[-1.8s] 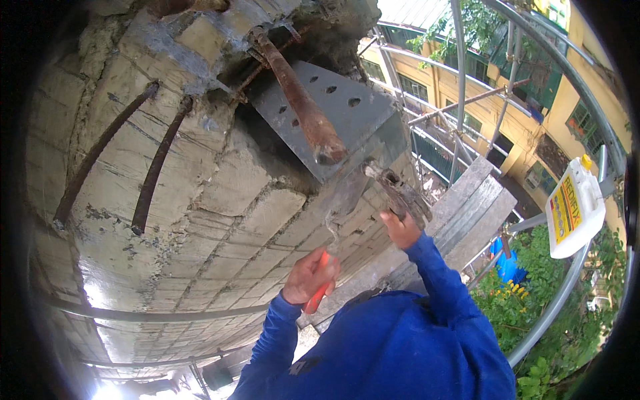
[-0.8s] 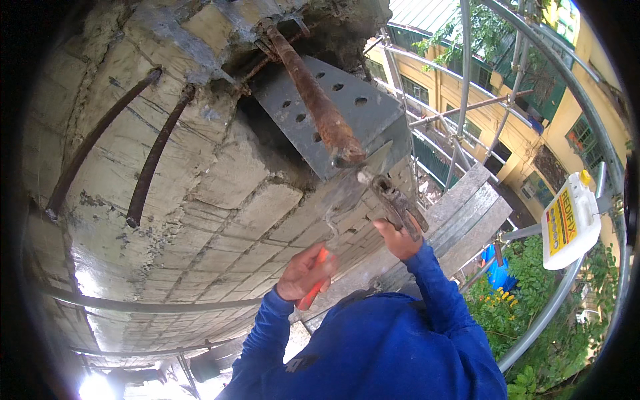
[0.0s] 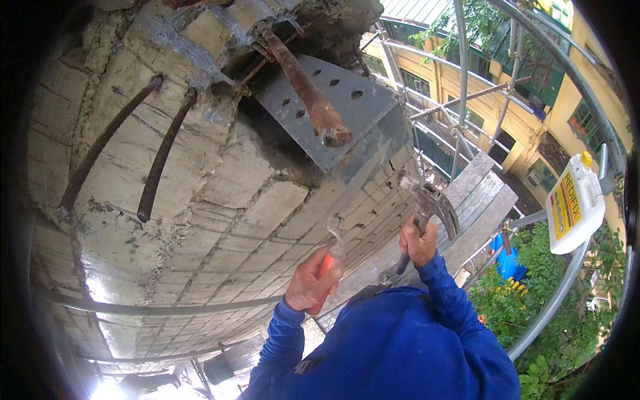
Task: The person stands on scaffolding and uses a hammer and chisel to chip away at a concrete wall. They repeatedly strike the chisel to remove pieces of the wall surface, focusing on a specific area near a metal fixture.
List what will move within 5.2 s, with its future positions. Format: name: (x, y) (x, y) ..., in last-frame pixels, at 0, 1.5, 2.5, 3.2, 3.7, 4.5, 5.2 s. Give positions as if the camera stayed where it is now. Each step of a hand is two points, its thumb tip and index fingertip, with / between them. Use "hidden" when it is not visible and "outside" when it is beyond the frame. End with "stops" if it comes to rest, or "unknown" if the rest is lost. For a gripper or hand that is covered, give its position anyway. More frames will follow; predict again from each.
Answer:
pointed trowel with orange handle: (335, 215) (347, 226) (335, 219) (324, 200) (316, 193) stops
claw hammer with dark handle: (423, 218) (418, 229) (422, 231) (397, 215) (401, 224) (394, 203) (399, 215)
left hand: (341, 271)/(340, 250) (303, 264)/(337, 274) (341, 268)/(333, 243) (304, 221)/(293, 206) (289, 213)/(285, 196) (282, 211)/(278, 196) (283, 210)/(278, 196)
right hand: (408, 225)/(407, 231) (404, 240)/(402, 242) (405, 241)/(404, 244) (380, 230)/(378, 226) (378, 231)/(379, 227) (376, 215)/(376, 213) (374, 220)/(376, 213)

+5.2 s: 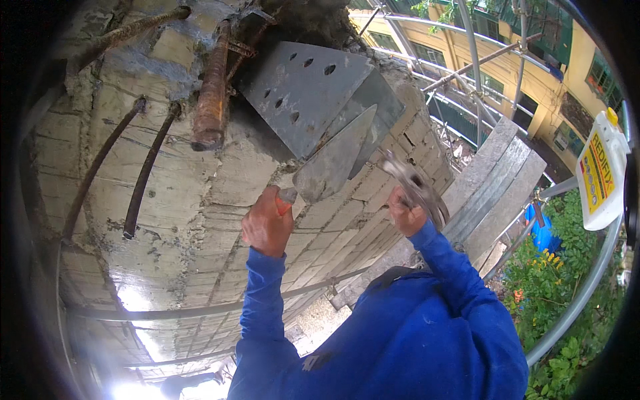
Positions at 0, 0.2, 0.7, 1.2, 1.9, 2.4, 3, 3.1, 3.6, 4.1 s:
pointed trowel with orange handle: (316, 181) (316, 181) (319, 173) (319, 181) (320, 180) (322, 175) (327, 223) (322, 220) (319, 228) (318, 226)
claw hammer with dark handle: (413, 196) (401, 187) (407, 202) (402, 180) (402, 170) (399, 170) (449, 219) stops
left hand: (284, 205)/(277, 190) (285, 203)/(277, 188) (286, 196)/(280, 183) (285, 203)/(280, 190) (285, 204)/(278, 191) (286, 202)/(280, 193) (346, 264)/(347, 250) (350, 268)/(353, 253) (357, 276)/(365, 261) (359, 276)/(367, 262)
right hand: (385, 205)/(388, 196) (381, 202)/(386, 193) (376, 210)/(384, 197) (384, 192)/(386, 186) (384, 187)/(389, 182) (379, 181)/(382, 176) (433, 216)/(435, 233) (429, 221)/(432, 238) stops

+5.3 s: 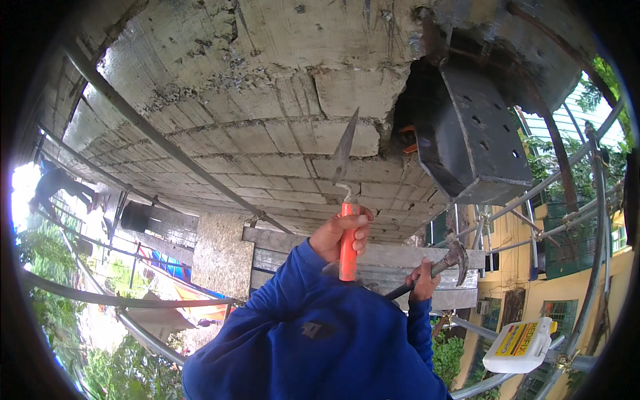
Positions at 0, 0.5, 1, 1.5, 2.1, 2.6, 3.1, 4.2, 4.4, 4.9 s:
pointed trowel with orange handle: (340, 184) (330, 202) (311, 204) (297, 213) (299, 213) (322, 201) (369, 203) (467, 209) (475, 210) (484, 231)
claw hammer with dark handle: (437, 268) (440, 266) (437, 259) (423, 254) (418, 253) (399, 257) (428, 275) (463, 317) (463, 278) (471, 278)
left hand: (364, 220)/(370, 219) (319, 241)/(349, 241) (298, 247)/(328, 259) (291, 256)/(315, 269) (292, 250)/(318, 266) (317, 254)/(349, 266) (366, 257)/(360, 253) (439, 249)/(434, 231) (444, 253)/(442, 229) (452, 266)/(449, 247)
right hand: (428, 260)/(422, 272) (429, 258)/(424, 270) (425, 253)/(423, 266) (411, 250)/(412, 261) (405, 250)/(407, 262) (384, 267)/(388, 272) (408, 279)/(414, 278) (445, 318)/(434, 295) (454, 302)/(434, 296) (459, 302)/(442, 298)

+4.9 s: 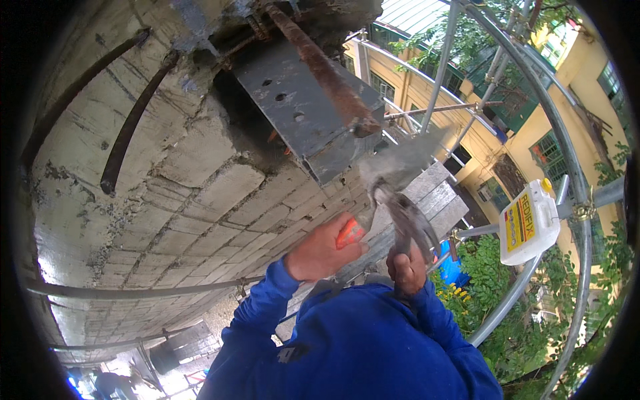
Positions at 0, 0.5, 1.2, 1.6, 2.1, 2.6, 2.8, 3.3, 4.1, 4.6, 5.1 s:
pointed trowel with orange handle: (374, 185) (328, 166) (326, 164) (329, 165) (330, 164) (323, 170) (328, 169) (321, 187) (332, 197) (338, 199) (336, 207)
claw hammer with dark handle: (404, 230) (393, 222) (367, 199) (356, 203) (360, 207) (355, 207) (349, 201) (376, 217) (382, 230) stops
left hand: (362, 244)/(352, 226) (339, 227)/(329, 215) (333, 224)/(318, 204) (335, 224)/(320, 205) (335, 224)/(320, 204) (330, 227)/(314, 204) (332, 226)/(317, 201) (326, 243)/(313, 219) (334, 245)/(316, 220) (336, 249)/(320, 223) (337, 255)/(321, 229)
right hand: (403, 265)/(393, 264) (381, 247)/(370, 248) (360, 225)/(349, 220) (343, 226)/(341, 221) (343, 224)/(337, 219) (340, 226)/(336, 217) (334, 226)/(336, 213) (366, 234)/(359, 233) (378, 248)/(372, 254) (380, 248)/(372, 259) (373, 249)/(369, 255)

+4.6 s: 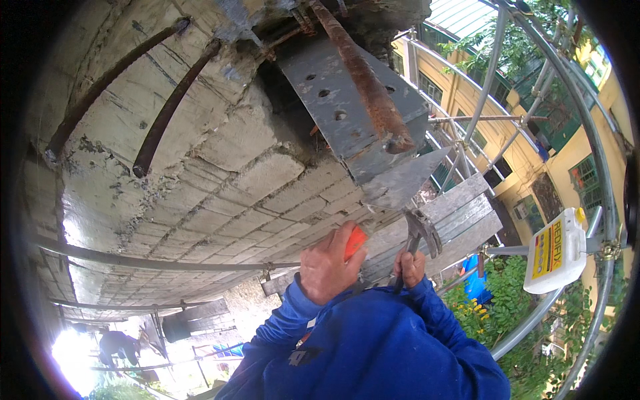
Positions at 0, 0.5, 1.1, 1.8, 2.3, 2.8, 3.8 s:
pointed trowel with orange handle: (373, 202) (369, 210) (358, 202) (340, 210) (312, 222) (314, 224) (299, 210)
left hand: (363, 251)/(352, 223) (363, 257)/(352, 229) (356, 267)/(355, 243) (303, 254)/(344, 248) (297, 252)/(322, 269) (304, 252)/(325, 274) (289, 249)/(318, 238)

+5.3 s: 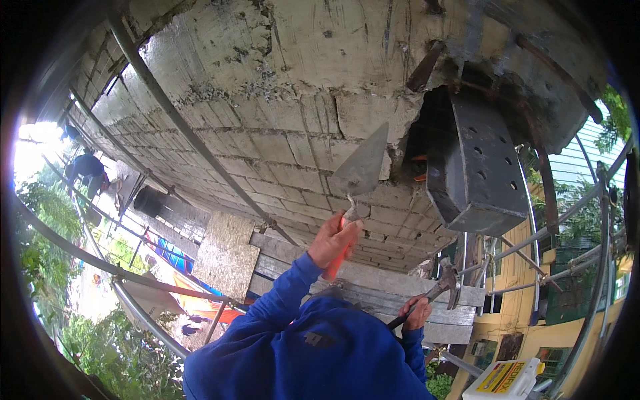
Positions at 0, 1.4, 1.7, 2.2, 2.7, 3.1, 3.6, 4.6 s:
pointed trowel with orange handle: (352, 194) (359, 202) (358, 204) (358, 206) (362, 207) (361, 206) (367, 205) (372, 210)
claw hammer with dark handle: (433, 294) (432, 292) (432, 291) (418, 290) (415, 280) (421, 282) (398, 259) (399, 259)
left hand: (361, 225)/(359, 226) (342, 228)/(333, 211) (339, 226)/(332, 211) (361, 239)/(353, 231) (369, 249)/(366, 248) (369, 248)/(369, 242) (375, 248)/(374, 245) (377, 257)/(386, 250)
right hand: (427, 299)/(413, 304) (427, 299)/(414, 302) (427, 298)/(413, 302) (410, 299)/(402, 301) (401, 292)/(394, 286) (402, 288)/(392, 296) (390, 278)/(391, 278) (390, 284)/(390, 277)

